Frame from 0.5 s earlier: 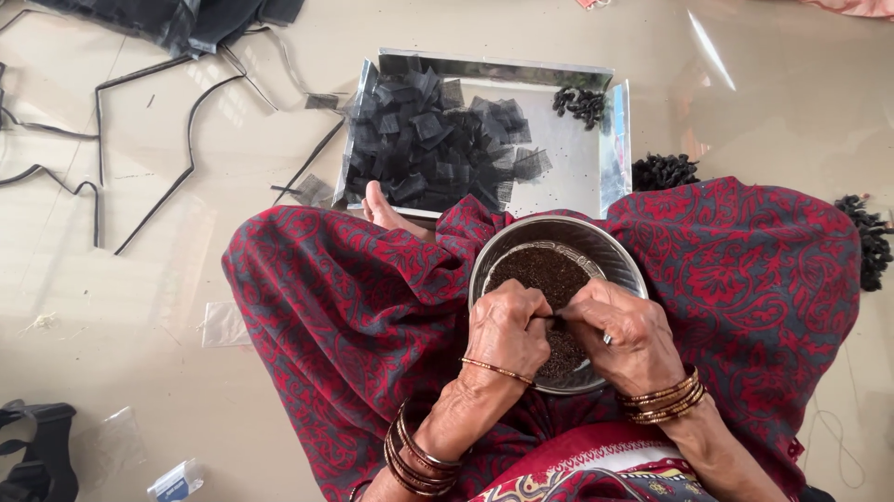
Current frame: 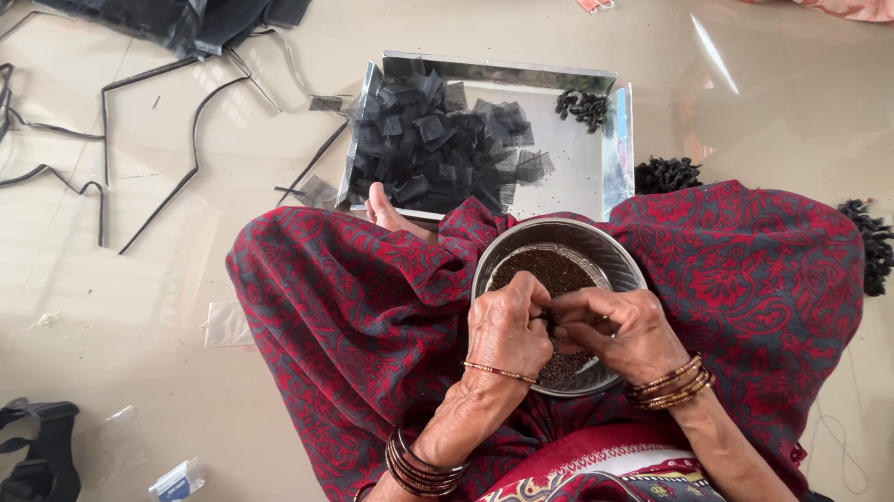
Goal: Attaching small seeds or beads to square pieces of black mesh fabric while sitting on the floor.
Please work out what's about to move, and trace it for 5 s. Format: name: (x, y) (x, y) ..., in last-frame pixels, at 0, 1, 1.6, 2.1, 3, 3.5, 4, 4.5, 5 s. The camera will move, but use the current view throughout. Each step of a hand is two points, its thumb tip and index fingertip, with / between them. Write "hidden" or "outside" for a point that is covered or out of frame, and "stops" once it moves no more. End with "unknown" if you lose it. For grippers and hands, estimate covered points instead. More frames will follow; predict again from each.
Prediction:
small black mesh piece: (550, 322) (569, 292) (570, 321) (572, 346) (575, 342) (577, 360) (576, 350) (593, 356) (580, 353)
left hand: (535, 319)/(539, 300) (553, 300)/(555, 291) (555, 318)/(551, 316) (558, 352)/(563, 346) (564, 350)/(559, 345) (560, 363)/(548, 342) (563, 367)/(564, 345) (568, 380)/(580, 354) (571, 365)/(571, 355)
right hand: (565, 329)/(553, 306) (573, 298)/(570, 291) (603, 346)/(559, 300) (589, 349)/(598, 349) (607, 380)/(578, 327) (612, 369)/(575, 322) (612, 389)/(589, 346) (601, 346)/(602, 366) (619, 383)/(591, 342)

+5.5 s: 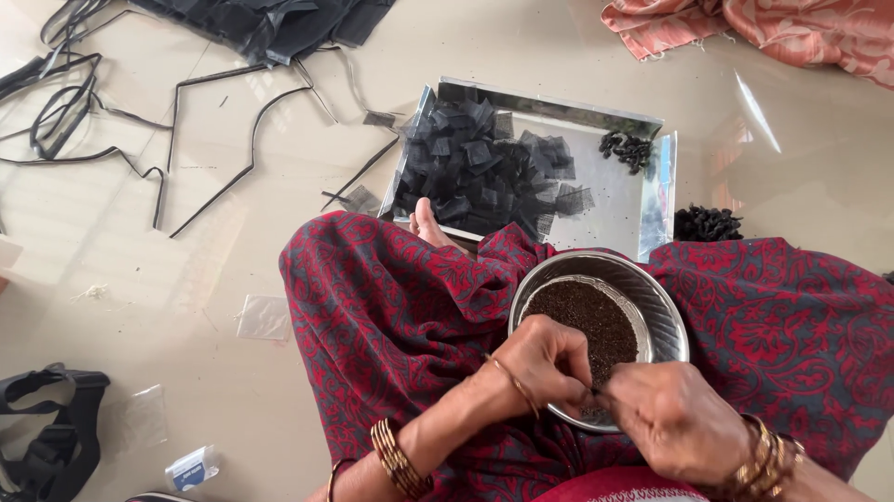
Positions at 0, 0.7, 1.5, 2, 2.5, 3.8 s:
small black mesh piece: (596, 395) (595, 354) (595, 398) (600, 374) (593, 379) (654, 329)
left hand: (584, 395)/(585, 389) (577, 352)/(580, 352) (586, 405)/(585, 397) (585, 381)/(588, 373) (583, 391)/(589, 387) (629, 337)/(649, 313)
right hand: (620, 407)/(632, 410) (632, 412)/(594, 354) (635, 428)/(608, 382) (607, 373)/(609, 386) (631, 437)/(603, 386) (669, 336)/(657, 369)

